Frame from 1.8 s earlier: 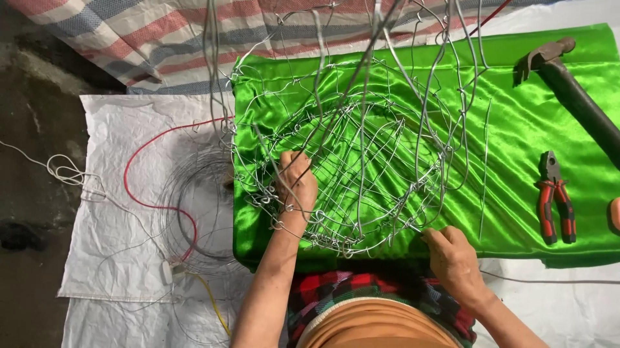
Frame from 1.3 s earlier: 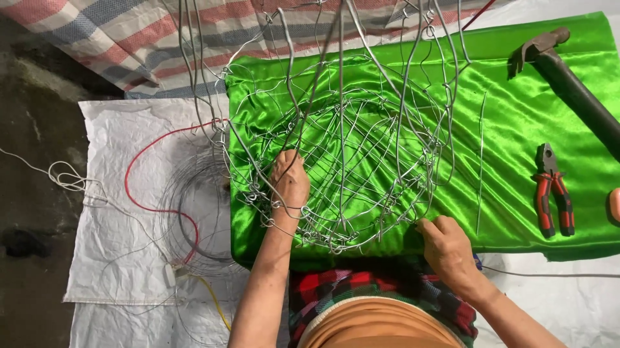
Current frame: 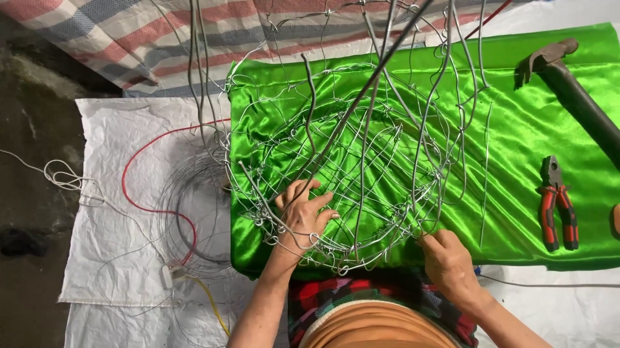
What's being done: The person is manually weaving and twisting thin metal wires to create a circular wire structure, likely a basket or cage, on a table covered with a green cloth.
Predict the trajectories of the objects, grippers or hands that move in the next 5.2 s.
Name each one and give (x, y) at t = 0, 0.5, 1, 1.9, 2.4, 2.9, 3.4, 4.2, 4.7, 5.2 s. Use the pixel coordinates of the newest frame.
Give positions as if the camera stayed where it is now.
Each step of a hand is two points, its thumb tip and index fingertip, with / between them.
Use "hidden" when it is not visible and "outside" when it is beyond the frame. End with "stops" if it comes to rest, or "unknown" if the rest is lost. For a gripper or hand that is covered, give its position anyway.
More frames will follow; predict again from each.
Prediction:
woven wire basket: (347, 164) (348, 164) (348, 162) (348, 167) (352, 166) (355, 166) (358, 164) (360, 163) (360, 164) (359, 168)
thin straight wire strand: (376, 211) (377, 211) (372, 214) (373, 224) (373, 224) (373, 224) hidden hidden hidden hidden
left hand: (337, 217)/(332, 198) (337, 216)/(333, 199) (322, 205)/(326, 194) (262, 248)/(262, 235) (264, 237)/(264, 225) (268, 223)/(265, 214) (262, 214)/(259, 213) (226, 193)/(229, 186) (240, 171)/(243, 162) (265, 167)/(284, 151)
right hand: (428, 242)/(425, 244) (422, 242)/(411, 241) (410, 251)/(406, 241) (414, 268)/(407, 254) (375, 257)/(367, 239) (322, 189)/(317, 181) (312, 177)/(309, 175) (310, 174)/(306, 165) (309, 174)/(307, 167) (309, 176)/(305, 170)

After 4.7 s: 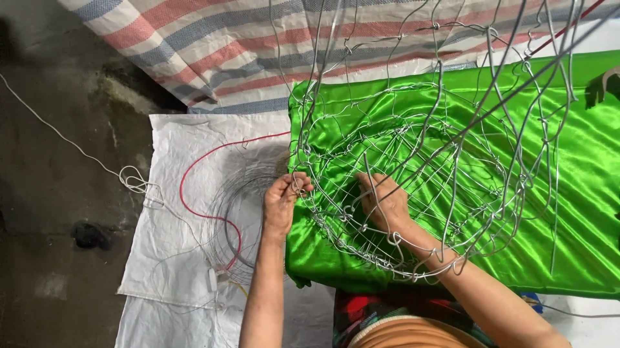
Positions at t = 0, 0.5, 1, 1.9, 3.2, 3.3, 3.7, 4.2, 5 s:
left hand: (299, 180)/(302, 173) (326, 177)/(341, 163) (343, 178)/(347, 167) (340, 176)/(344, 169) (342, 177)/(347, 173) (341, 177)/(347, 174) (341, 178)/(346, 174) (343, 182)/(350, 175) (278, 225)/(283, 217)
right hand: (361, 187)/(359, 181) (362, 189)/(358, 183) (363, 188)/(356, 182) (367, 189)/(357, 180) (361, 185)/(355, 179) (366, 184)/(360, 177) (378, 204)/(372, 196) (376, 200)/(371, 199) (457, 293)/(446, 279)

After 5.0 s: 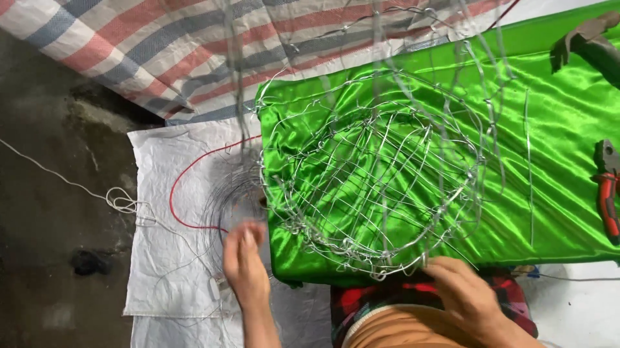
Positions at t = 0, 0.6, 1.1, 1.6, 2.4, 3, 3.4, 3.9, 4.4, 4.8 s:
thin straight wire strand: (418, 215) (407, 213) (400, 210) (401, 213) (403, 219) (400, 223) (396, 224) (392, 226) (393, 229) (396, 230)
left hand: (252, 234)/(257, 225) (413, 301)/(406, 281) (440, 289)/(421, 255) (430, 251)/(427, 234) (419, 261)/(409, 243) (418, 267)/(413, 252) (414, 268)/(410, 254) (406, 270)/(403, 259) (368, 299)/(364, 284) (349, 276)/(356, 266)
right hand: (440, 277)/(428, 265) (452, 259)/(455, 245) (451, 243)/(455, 247) (447, 248)/(450, 248) (448, 262)/(451, 251) (442, 268)/(435, 267) (432, 263)/(427, 271) (426, 268)/(417, 269) (432, 274)/(420, 269) (438, 276)/(425, 274)

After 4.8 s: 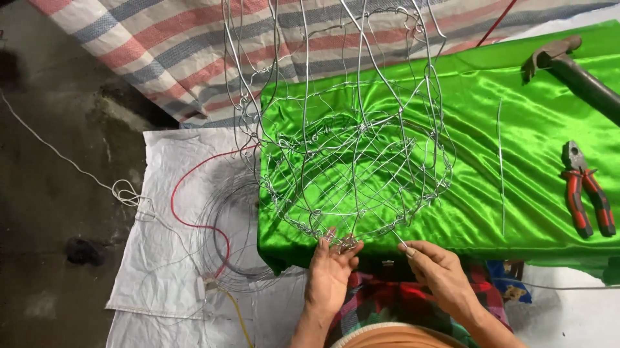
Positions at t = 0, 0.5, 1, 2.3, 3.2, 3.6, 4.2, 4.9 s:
left hand: (324, 242)/(333, 239) (330, 221)/(339, 208) (339, 225)/(340, 209) (338, 225)/(336, 207) (336, 223)/(336, 207) (336, 224)/(339, 207) (337, 220)/(341, 214) (338, 221)/(344, 217)
right hand: (408, 250)/(397, 250) (405, 256)/(394, 255) (403, 253)/(396, 251) (397, 244)/(392, 239) (430, 269)/(422, 250) (391, 258)/(370, 240) (322, 184)/(328, 180) (335, 182)/(335, 183)

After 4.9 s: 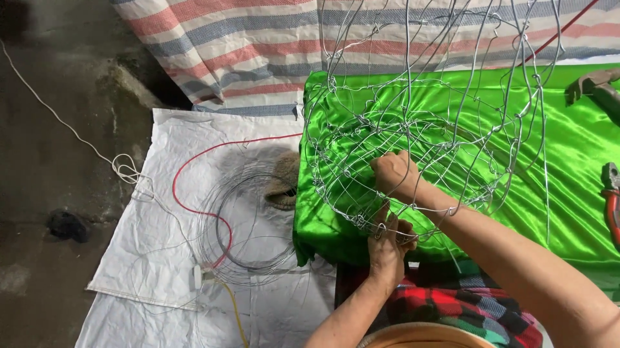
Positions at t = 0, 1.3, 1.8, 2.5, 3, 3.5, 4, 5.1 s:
woven wire basket: (412, 157) (388, 155) (415, 159) (415, 156) (413, 157) (415, 159) (411, 153) (425, 151)
left hand: (391, 213)/(395, 211) (372, 261)/(378, 257) (302, 159)/(301, 156) (333, 145)/(333, 142) (335, 149)/(338, 146) (336, 156)/(338, 153) (334, 153)/(335, 148) (362, 229)/(361, 223)
right hand: (377, 178)/(376, 179) (347, 167)/(353, 172) (358, 168)/(364, 165) (346, 150)/(347, 152) (347, 159)/(351, 162) (342, 153)/(347, 157) (359, 162)/(358, 159) (460, 275)/(463, 256)

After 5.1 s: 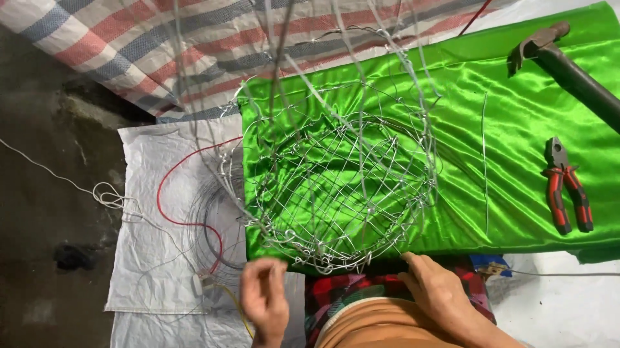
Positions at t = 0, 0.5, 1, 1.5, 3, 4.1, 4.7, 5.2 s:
woven wire basket: (337, 176) (336, 176) (338, 175) (336, 173) (334, 172) (340, 174) (342, 173) (363, 174)
thin straight wire strand: (366, 215) (364, 219) (361, 222) (362, 225) (354, 224) (354, 226) (353, 225) (363, 223)
left hand: (279, 271)/(278, 264) (351, 274)/(349, 265) (348, 269)/(345, 264) (331, 250)/(324, 229) (325, 243)/(326, 230) (324, 244)/(329, 234) (325, 246)/(329, 233) (341, 258)/(340, 237)
right hand: (402, 276)/(405, 256) (400, 272)/(400, 258) (398, 278)/(393, 269) (398, 276)/(392, 268) (391, 265)/(382, 257) (384, 266)/(383, 263) (383, 262)/(380, 258) (399, 265)/(394, 256)

